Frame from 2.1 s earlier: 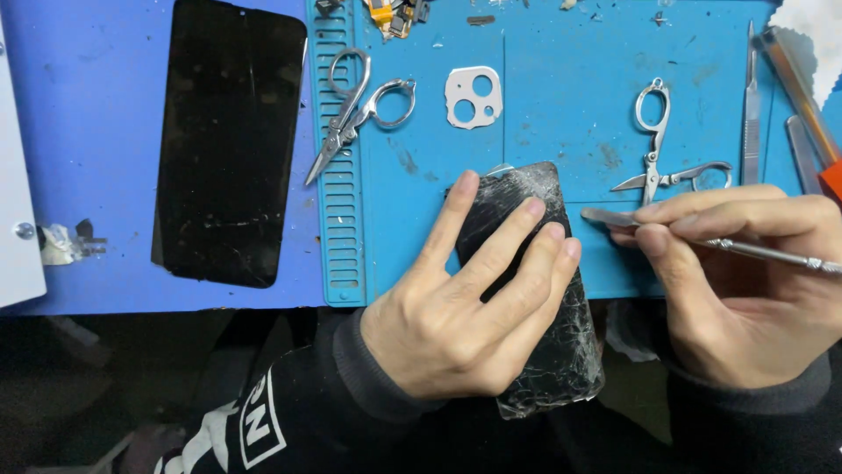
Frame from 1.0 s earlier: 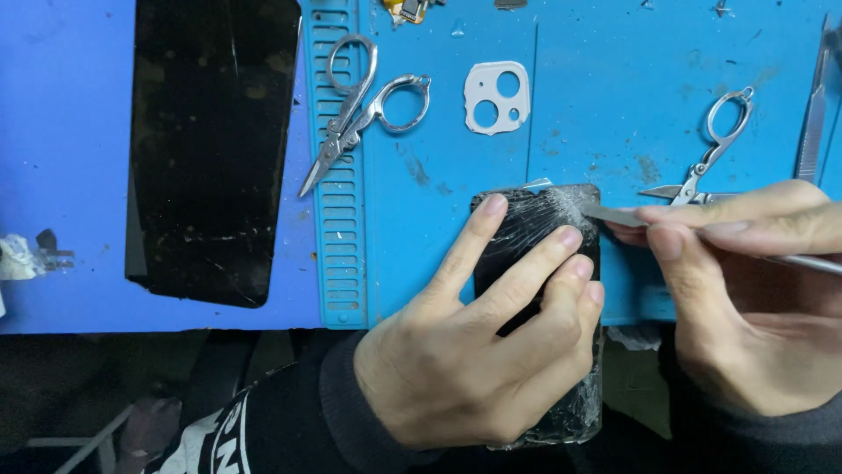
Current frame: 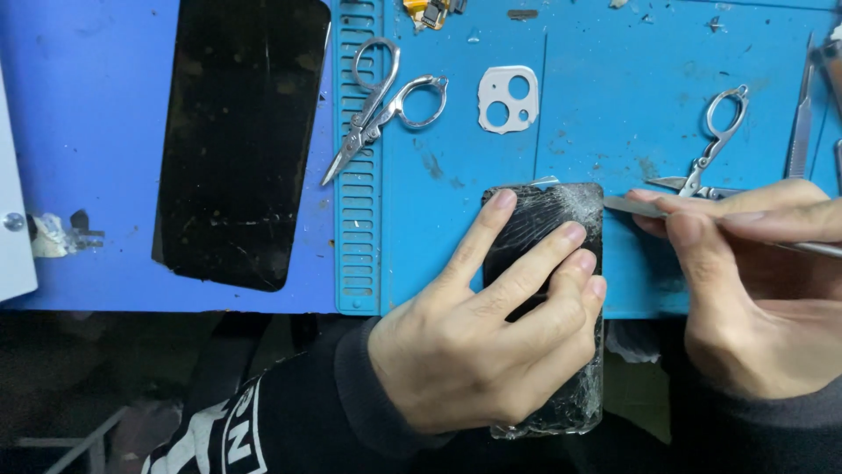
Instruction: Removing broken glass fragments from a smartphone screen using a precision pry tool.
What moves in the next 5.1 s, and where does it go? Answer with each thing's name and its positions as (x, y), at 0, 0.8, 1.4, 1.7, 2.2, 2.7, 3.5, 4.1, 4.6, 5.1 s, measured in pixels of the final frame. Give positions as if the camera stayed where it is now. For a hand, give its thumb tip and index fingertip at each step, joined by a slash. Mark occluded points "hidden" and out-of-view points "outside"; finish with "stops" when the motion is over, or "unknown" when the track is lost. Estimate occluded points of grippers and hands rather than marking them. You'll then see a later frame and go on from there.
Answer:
metal precision pry tool: (760, 240) (742, 243) (758, 235) (746, 238) (745, 236) (740, 235) (751, 240) (746, 236) (745, 243) (748, 244)
right hand: (677, 205)/(703, 216) (665, 207)/(690, 219) (675, 201)/(695, 227) (667, 205)/(687, 223) (665, 209)/(691, 220) (667, 201)/(698, 213) (671, 203)/(693, 215) (659, 207)/(691, 219) (659, 210)/(695, 222) (659, 207)/(724, 220)

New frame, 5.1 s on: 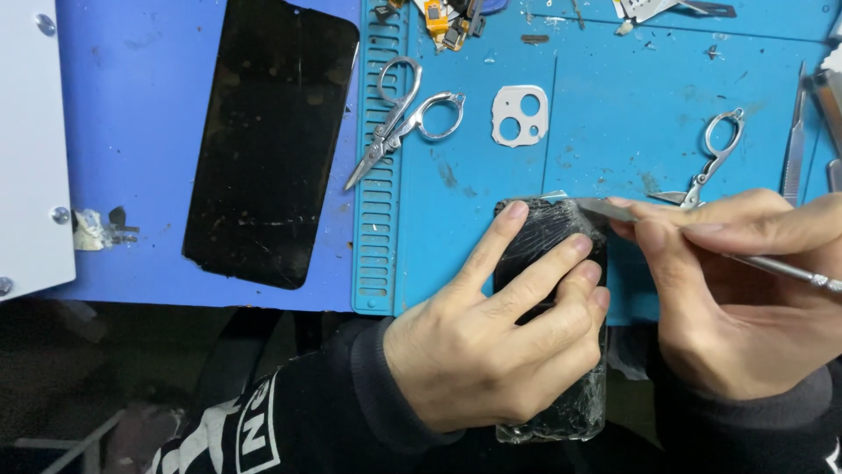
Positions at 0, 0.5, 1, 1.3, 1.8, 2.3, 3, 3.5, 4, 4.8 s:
metal precision pry tool: (735, 254) (738, 254) (749, 255) (744, 256) (760, 264) (741, 253) (750, 251) (741, 251) stops
right hand: (655, 219)/(714, 232) (651, 216)/(718, 233) (661, 214)/(718, 231) (660, 214)/(728, 235) (674, 219)/(726, 237) (664, 211)/(714, 235) (663, 204)/(726, 224) (662, 212)/(709, 233) (665, 212)/(711, 225) (657, 222)/(695, 241)

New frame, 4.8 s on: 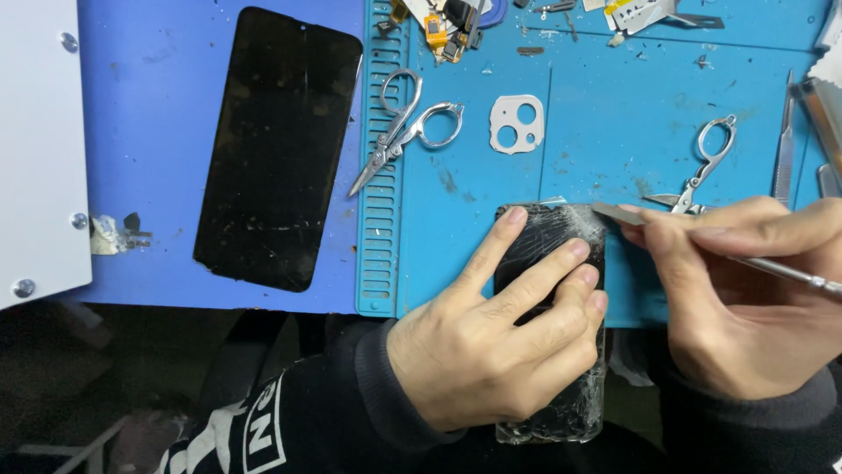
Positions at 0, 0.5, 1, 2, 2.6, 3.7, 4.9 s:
metal precision pry tool: (742, 258) (747, 264) (754, 267) (759, 269) (742, 274) (740, 266) (678, 362)
left hand: (576, 338)/(582, 310) (577, 335)/(582, 307) (581, 339)/(593, 307) (585, 331)/(596, 301) (579, 334)/(593, 300) (582, 331)/(592, 298) (567, 295)/(560, 281)
right hand: (657, 224)/(694, 244) (657, 219)/(696, 238) (668, 227)/(729, 241) (667, 228)/(713, 235) (661, 236)/(712, 244) (656, 229)/(716, 243) (627, 331)/(614, 299)

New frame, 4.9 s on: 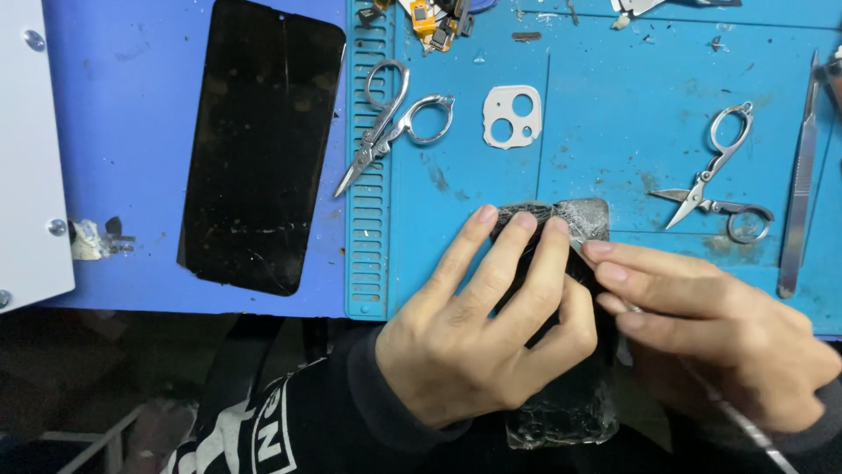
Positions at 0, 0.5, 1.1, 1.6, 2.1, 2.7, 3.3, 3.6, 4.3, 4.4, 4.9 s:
metal precision pry tool: (684, 365) (714, 274) (711, 280) (714, 273) (716, 263) (721, 270) (717, 266) (729, 271) (727, 273) (730, 266) (726, 261)
left hand: (567, 298)/(560, 282) (561, 310)/(585, 244) (546, 303)/(568, 237) (547, 298)/(571, 237) (547, 303)/(570, 239) (549, 301)/(572, 237) (550, 301)/(575, 232) (547, 302)/(569, 239) (544, 307)/(572, 242) (554, 303)/(578, 237) (551, 300)/(576, 234)
right hand: (631, 332)/(618, 298) (635, 235)/(690, 254) (633, 231)/(697, 254) (640, 232)/(697, 251) (634, 221)/(699, 243) (637, 224)/(700, 246) (637, 217)/(702, 243) (642, 229)/(709, 252) (641, 230)/(711, 254) (639, 223)/(701, 245) (637, 221)/(702, 243)

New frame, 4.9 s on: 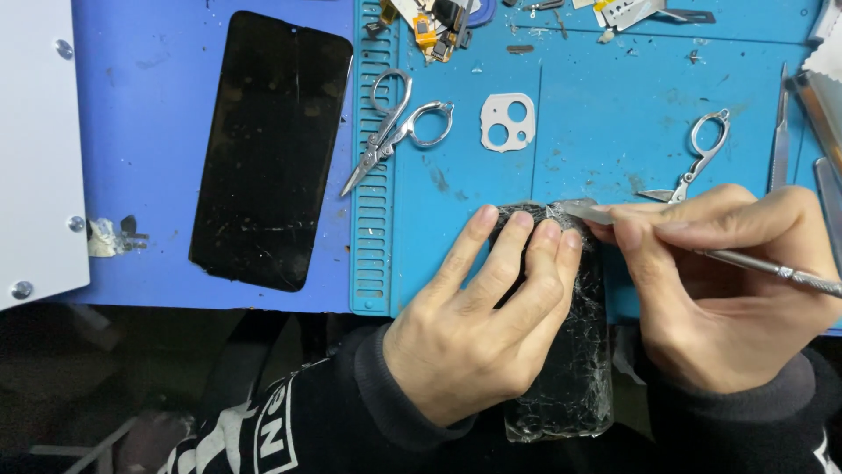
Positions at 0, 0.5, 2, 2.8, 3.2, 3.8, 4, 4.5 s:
shattered phone screen: (553, 320) (557, 323) (566, 295) (550, 308) stops
metal precision pry tool: (716, 253) (717, 259) (771, 279) (723, 249) (711, 249) (717, 252) stops
left hand: (551, 293)/(574, 229) (547, 300)/(575, 235) (559, 281)/(592, 235) (548, 281)/(561, 224) stops
right hand: (632, 217)/(693, 236) (638, 221)/(702, 248) (645, 227)/(684, 249) (633, 207)/(707, 234) (635, 205)/(688, 226) (636, 208)/(690, 226) (636, 212)/(694, 226) (637, 216)/(697, 228)

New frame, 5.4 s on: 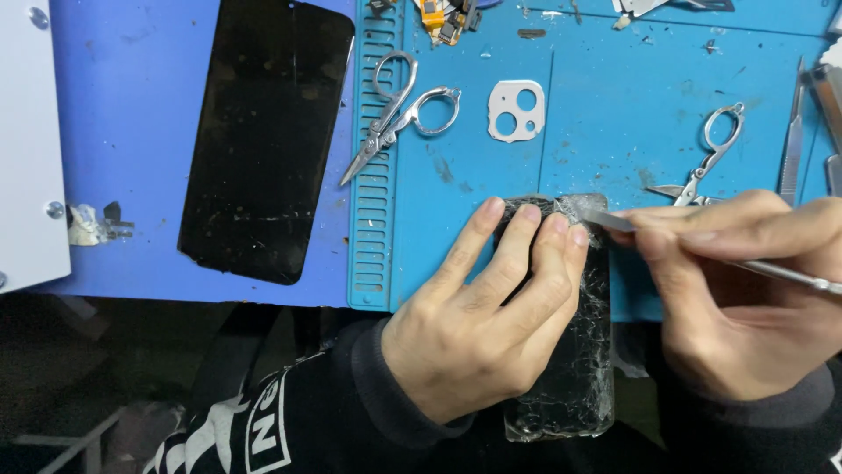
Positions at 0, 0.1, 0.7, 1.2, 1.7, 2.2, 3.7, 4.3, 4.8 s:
metal precision pry tool: (737, 261) (727, 266) (744, 268) (739, 266) (742, 267) (743, 269) (732, 277) (737, 278) (749, 284)
right hand: (670, 217)/(709, 239) (647, 229)/(706, 246) (669, 226)/(724, 244) (656, 223)/(716, 237) (653, 232)/(720, 251) (660, 229)/(718, 246) (652, 236)/(710, 246) (651, 230)/(717, 244) (652, 237)/(719, 245)

